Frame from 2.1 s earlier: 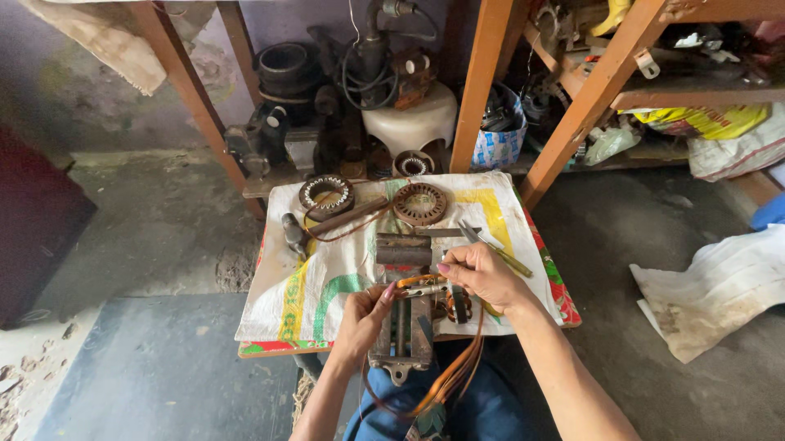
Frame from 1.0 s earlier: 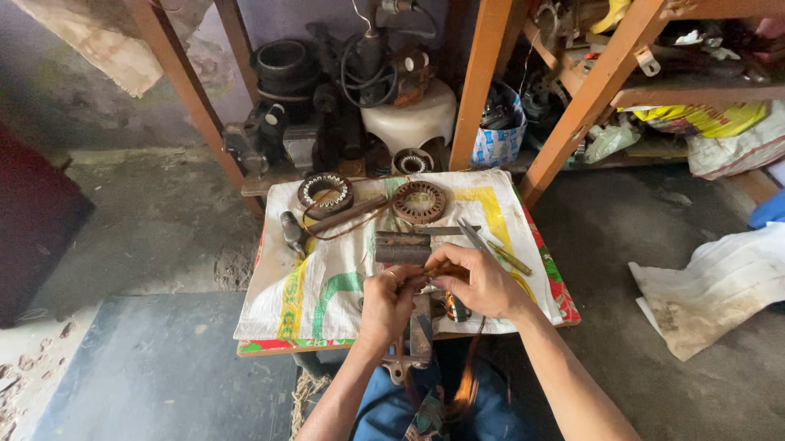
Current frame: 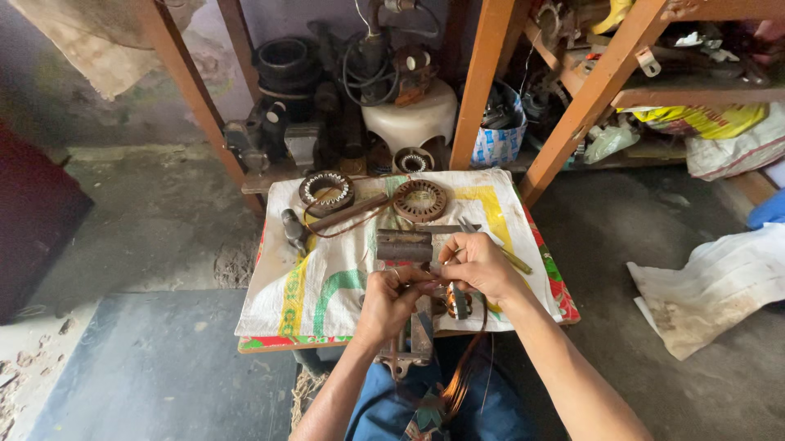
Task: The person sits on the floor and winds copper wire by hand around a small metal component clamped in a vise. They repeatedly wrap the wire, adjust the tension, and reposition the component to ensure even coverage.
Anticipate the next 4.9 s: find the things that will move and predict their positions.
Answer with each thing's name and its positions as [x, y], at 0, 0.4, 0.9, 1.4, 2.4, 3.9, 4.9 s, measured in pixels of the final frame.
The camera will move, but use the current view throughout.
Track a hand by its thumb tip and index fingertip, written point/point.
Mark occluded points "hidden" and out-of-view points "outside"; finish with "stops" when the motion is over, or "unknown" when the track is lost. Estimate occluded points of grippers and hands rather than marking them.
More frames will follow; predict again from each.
copper wire coil bundle: [457, 383] [475, 396] [478, 390] [475, 403] [486, 393] [471, 396] [470, 397]
left hand: [427, 285]/[435, 278] [423, 280]/[428, 275] [423, 283]/[427, 283] [418, 275]/[417, 283] [428, 269]/[426, 282] [444, 306]/[439, 309] [405, 303]/[404, 307]
right hand: [435, 269]/[443, 266] [433, 291]/[432, 279] [438, 277]/[438, 276] [439, 285]/[431, 282] [433, 288]/[438, 257] [443, 264]/[443, 269] [478, 253]/[474, 259]

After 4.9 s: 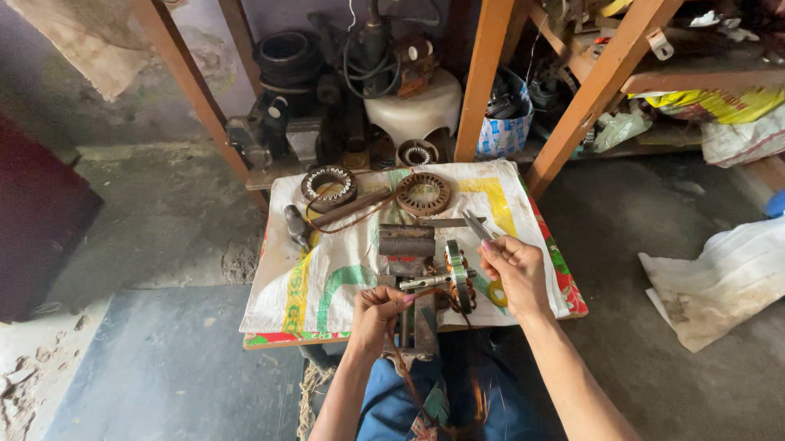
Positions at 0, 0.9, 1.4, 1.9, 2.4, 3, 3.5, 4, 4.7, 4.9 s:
left hand: [409, 298]/[408, 303] [434, 306]/[431, 309] [441, 306]/[436, 309] [443, 307]/[437, 310] [445, 306]/[438, 309] [446, 308]/[441, 311] [447, 305]/[441, 309] [445, 303]/[439, 308] [442, 306]/[435, 311] [438, 304]/[433, 309]
right hand: [483, 247]/[479, 253] [458, 260]/[456, 263] [451, 269]/[450, 275] [465, 258]/[460, 267] [454, 288]/[449, 279] [458, 272]/[454, 282] [456, 276]/[452, 278] [457, 275]/[447, 273] [461, 258]/[456, 266] [462, 256]/[454, 267]

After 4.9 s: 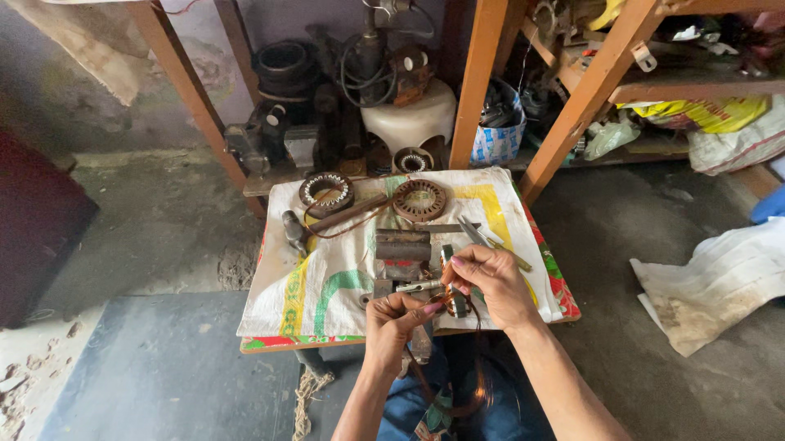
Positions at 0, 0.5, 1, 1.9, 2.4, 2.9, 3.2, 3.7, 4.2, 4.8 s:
copper wire coil bundle: [480, 392] [475, 390] [477, 392] [489, 402] [471, 401] [469, 396] [467, 397] [478, 409] [469, 407] [472, 395]
left hand: [434, 309]/[428, 314] [432, 308]/[426, 314] [433, 311]/[428, 314] [438, 319]/[432, 322] [442, 323]/[438, 326] [440, 316]/[434, 319] [441, 318]/[437, 320] [447, 332]/[443, 327] [450, 338]/[447, 335] [433, 300]/[430, 304]
right hand: [456, 261]/[448, 272] [449, 287]/[441, 266] [456, 288]/[447, 263] [440, 289]/[437, 277] [435, 295]/[443, 286] [457, 286]/[458, 277] [442, 297]/[442, 298] [433, 287]/[433, 287] [436, 290]/[433, 290] [450, 307]/[451, 299]

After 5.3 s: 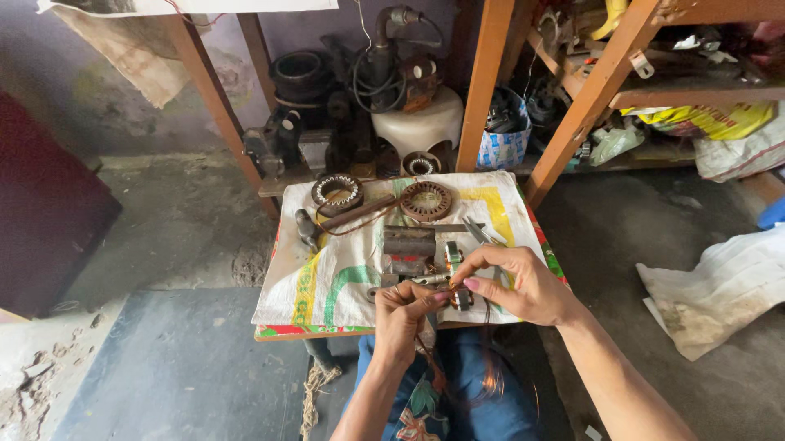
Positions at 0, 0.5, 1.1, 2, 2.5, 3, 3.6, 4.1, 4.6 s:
copper wire coil bundle: [491, 380] [486, 387] [460, 372] [459, 345] [454, 349] [457, 353] [467, 342] stops
left hand: [442, 295]/[438, 300] [449, 301]/[442, 305] [442, 293]/[439, 292] [438, 280]/[434, 278] [446, 289]/[444, 287] [447, 282]/[443, 284] [448, 281]/[444, 282] [454, 291]/[451, 289] [454, 290]/[451, 288]
right hand: [469, 285]/[461, 278] [453, 286]/[450, 283] [425, 258]/[423, 247] [441, 251]/[444, 251] [427, 257]/[428, 254] [451, 224]/[449, 211] [462, 250]/[467, 248] [455, 248]/[433, 241] [448, 249]/[445, 243]

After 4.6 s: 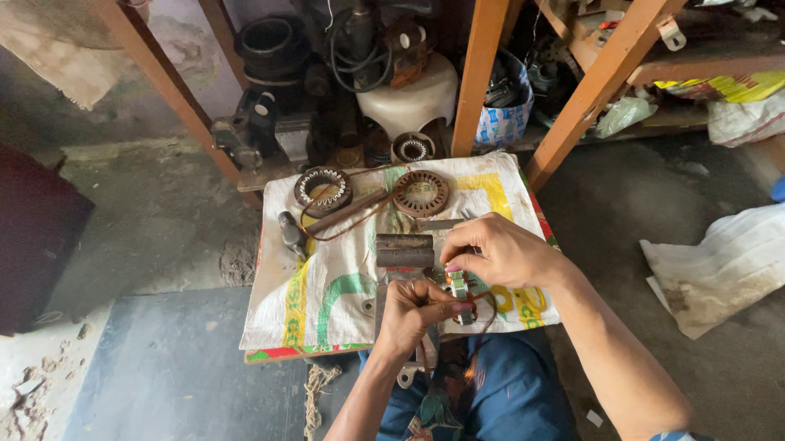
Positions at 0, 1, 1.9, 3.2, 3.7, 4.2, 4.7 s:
copper wire coil bundle: [470, 374] [473, 368] [469, 376] [468, 381] [475, 390] [478, 392] [472, 395]
right hand: [452, 268]/[448, 261] [464, 266]/[465, 268] [463, 327]/[448, 300] [453, 292]/[455, 288] [452, 298]/[456, 290] [467, 303]/[460, 295] [449, 285]/[459, 278]

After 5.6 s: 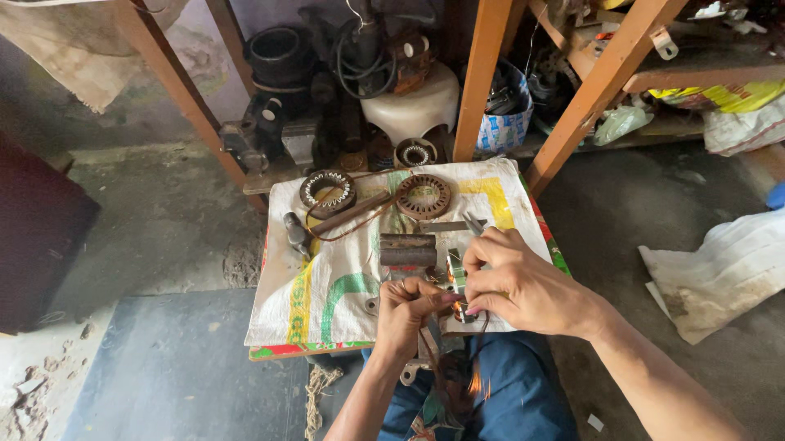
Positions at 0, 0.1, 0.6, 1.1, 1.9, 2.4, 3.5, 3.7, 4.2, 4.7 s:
copper wire coil bundle: [475, 383] [482, 383] [483, 384] [454, 375] [497, 386] [473, 384] [489, 384] [488, 388] [485, 388] [470, 387]
left hand: [448, 299]/[445, 300] [449, 298]/[444, 299] [458, 316]/[455, 311] [453, 307]/[451, 306] [459, 313]/[453, 309] [461, 321]/[457, 320] [466, 316]/[460, 312] [464, 315]/[459, 310] [464, 314]/[461, 310] [465, 316]/[459, 317]
right hand: [469, 317]/[478, 308] [476, 311]/[482, 303] [451, 279]/[455, 270] [430, 295]/[436, 286] [474, 278]/[479, 269] [439, 278]/[446, 272] [450, 290]/[442, 269] [461, 285]/[465, 275] [464, 285]/[469, 277] [472, 297]/[467, 289]

